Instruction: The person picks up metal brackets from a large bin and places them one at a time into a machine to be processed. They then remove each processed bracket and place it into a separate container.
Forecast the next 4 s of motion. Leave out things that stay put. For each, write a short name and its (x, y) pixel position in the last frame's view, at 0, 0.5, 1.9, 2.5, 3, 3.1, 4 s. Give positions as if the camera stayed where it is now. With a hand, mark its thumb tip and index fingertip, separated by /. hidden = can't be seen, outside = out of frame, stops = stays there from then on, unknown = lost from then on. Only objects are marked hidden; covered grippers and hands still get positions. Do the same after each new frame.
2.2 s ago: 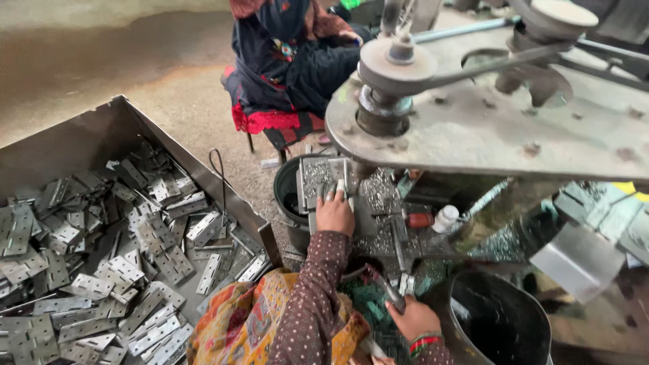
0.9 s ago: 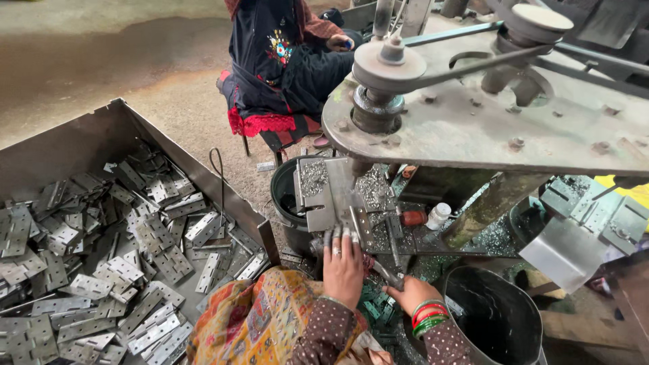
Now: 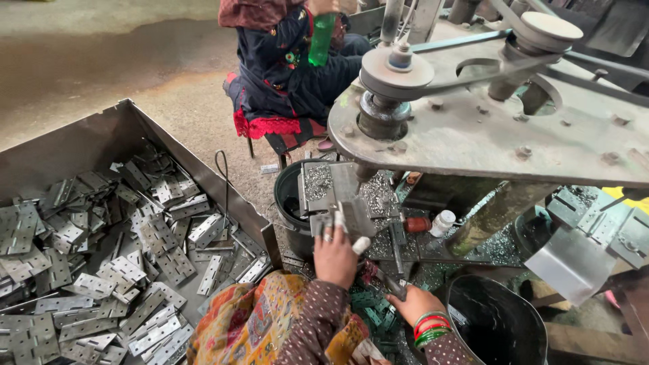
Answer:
steel hinge bracket: (340, 218) (343, 205) (342, 188) (338, 182) (347, 177) stops
metal machine lever handle: (393, 287) (389, 299) (390, 300) (391, 303) (403, 280) (403, 281) (413, 279)
left hand: (349, 244)/(340, 229) (351, 227)/(347, 220) (349, 218)/(345, 217) (349, 219)/(348, 217) (227, 280)/(224, 269) (216, 284)/(203, 281) (209, 282)/(200, 274)
right hand: (386, 297)/(402, 298) (383, 307)/(398, 315) (383, 306)/(398, 309) (385, 309)/(400, 311) (400, 292)/(418, 296) stops

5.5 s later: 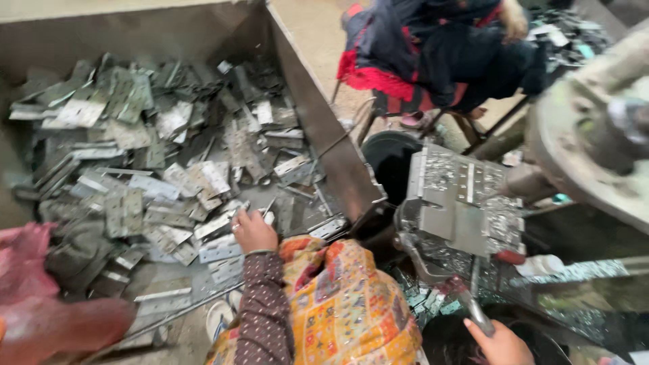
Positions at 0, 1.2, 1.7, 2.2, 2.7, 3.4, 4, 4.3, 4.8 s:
steel hinge bracket: (246, 214) (460, 221) (464, 221) (470, 217) (469, 208) (474, 200) (474, 194) (469, 249) (480, 224)
metal machine lever handle: (478, 314) (465, 322) (463, 318) (457, 325) (453, 329) (460, 324) (461, 325) (470, 317) (471, 319)
left hand: (260, 223)/(255, 216) (463, 249)/(459, 234) (469, 250)/(460, 243) (472, 250)/(465, 243) (464, 239)/(458, 235) (468, 232)/(460, 232) (465, 226)/(461, 225) (474, 292)/(469, 271) (492, 236)/(496, 226)
right hand: (469, 325)/(480, 332) (457, 330)/(473, 339) (457, 328)/(470, 335) (447, 330)/(458, 340) (446, 333)/(458, 339) (454, 334)/(459, 342) (455, 337)/(467, 348) (464, 328)/(478, 335) (466, 330)/(479, 337)

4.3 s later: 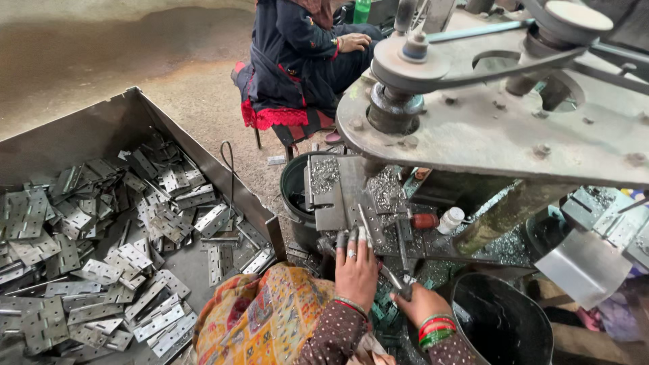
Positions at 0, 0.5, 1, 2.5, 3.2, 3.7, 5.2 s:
steel hinge bracket: (361, 226) (351, 203) (338, 220) (353, 192) (351, 186) (352, 178) (354, 177)
steel hinge bracket: (145, 301) (145, 301) (145, 301) (145, 301) (145, 301) (145, 301) (128, 285)
metal machine lever handle: (396, 284) (399, 286) (398, 287) (395, 298) (394, 301) (397, 301) hidden
left hand: (376, 260)/(368, 244) (363, 209)/(362, 199) (346, 242)/(332, 222) (360, 215)/(355, 212) (356, 216)/(353, 212) (359, 210)/(355, 211) (166, 287)/(158, 274)
right hand: (392, 296)/(410, 297) (395, 297)/(412, 298) (394, 299)/(413, 300) (388, 303)/(404, 306) stops

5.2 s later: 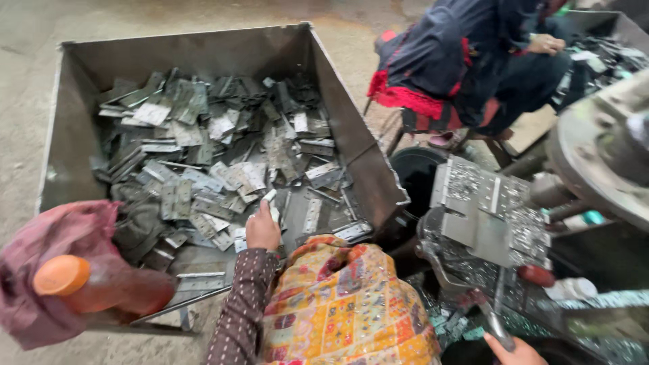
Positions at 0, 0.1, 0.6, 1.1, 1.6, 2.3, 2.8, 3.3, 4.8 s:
steel hinge bracket: (264, 207) (305, 210) (500, 256) (497, 252) (496, 233) (504, 217) (500, 211) (501, 203) (484, 245)
metal machine lever handle: hidden (493, 331) (484, 333) (482, 332) (466, 340) (470, 335) (466, 342) (471, 340) (483, 332)
left hand: (270, 218)/(268, 204) (300, 224)/(298, 205) (470, 255)/(473, 234) (482, 278)/(476, 262) (484, 254)/(478, 241) (487, 251)/(479, 247) (485, 242)/(477, 239) (485, 233)/(478, 233) (482, 279)/(473, 255)

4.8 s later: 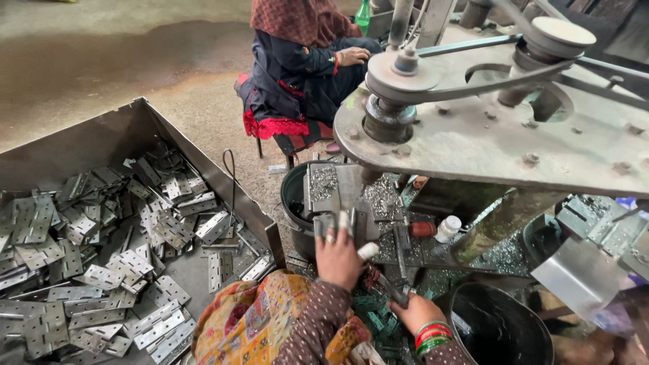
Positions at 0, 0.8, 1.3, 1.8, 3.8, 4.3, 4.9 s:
steel hinge bracket: (345, 223) (350, 207) (351, 197) (352, 198) (356, 178) stops
steel hinge bracket: (156, 325) (156, 325) (156, 325) (156, 325) (156, 325) (141, 316) (164, 327)
metal machine lever handle: (394, 293) (391, 304) (392, 303) (394, 292) hidden hidden (409, 286)
left hand: (360, 251)/(347, 235) (358, 231)/(353, 223) (355, 222)/(353, 220) (354, 228)/(353, 228) (159, 308)/(163, 297) (161, 306)/(162, 302) (171, 333)/(163, 321)
right hand: (389, 303)/(407, 305) (386, 311)/(399, 314) (386, 310)/(400, 320) (390, 305)/(406, 309) unknown

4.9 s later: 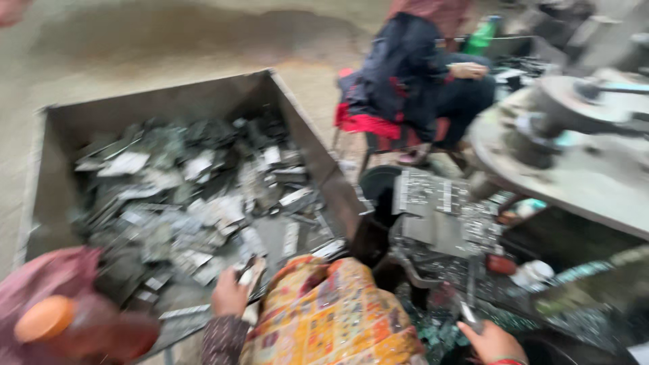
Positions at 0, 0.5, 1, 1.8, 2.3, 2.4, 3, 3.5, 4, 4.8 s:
steel hinge bracket: (447, 198) (447, 198) (447, 198) (447, 186) (448, 184) (446, 181) hidden hidden hidden hidden
steel hinge bracket: (248, 272) (432, 216) (466, 246) (457, 218) (459, 213) (459, 210) (459, 202) (457, 194) (459, 222) (458, 229)
metal machine lever handle: (469, 316) (463, 321) (464, 319) (450, 330) (450, 335) (452, 330) (453, 333) (449, 332) (463, 318) (464, 319)
left hand: (240, 280)/(236, 267) (399, 243)/(407, 222) (449, 273)/(442, 255) (446, 246)/(441, 238) (449, 237)/(442, 232) (446, 239)/(441, 235) (444, 234)/(440, 233) (445, 222)/(440, 224) (451, 254)/(442, 253) (442, 250)/(442, 231)
right hand: (460, 327)/(476, 335) (457, 331)/(477, 339) (457, 329)/(476, 338) (445, 335)/(459, 344) (444, 335)/(456, 342) (445, 335)/(458, 339) (446, 336)/(458, 347) (442, 335)/(456, 346) (455, 328)/(471, 337) (457, 329)/(475, 339)

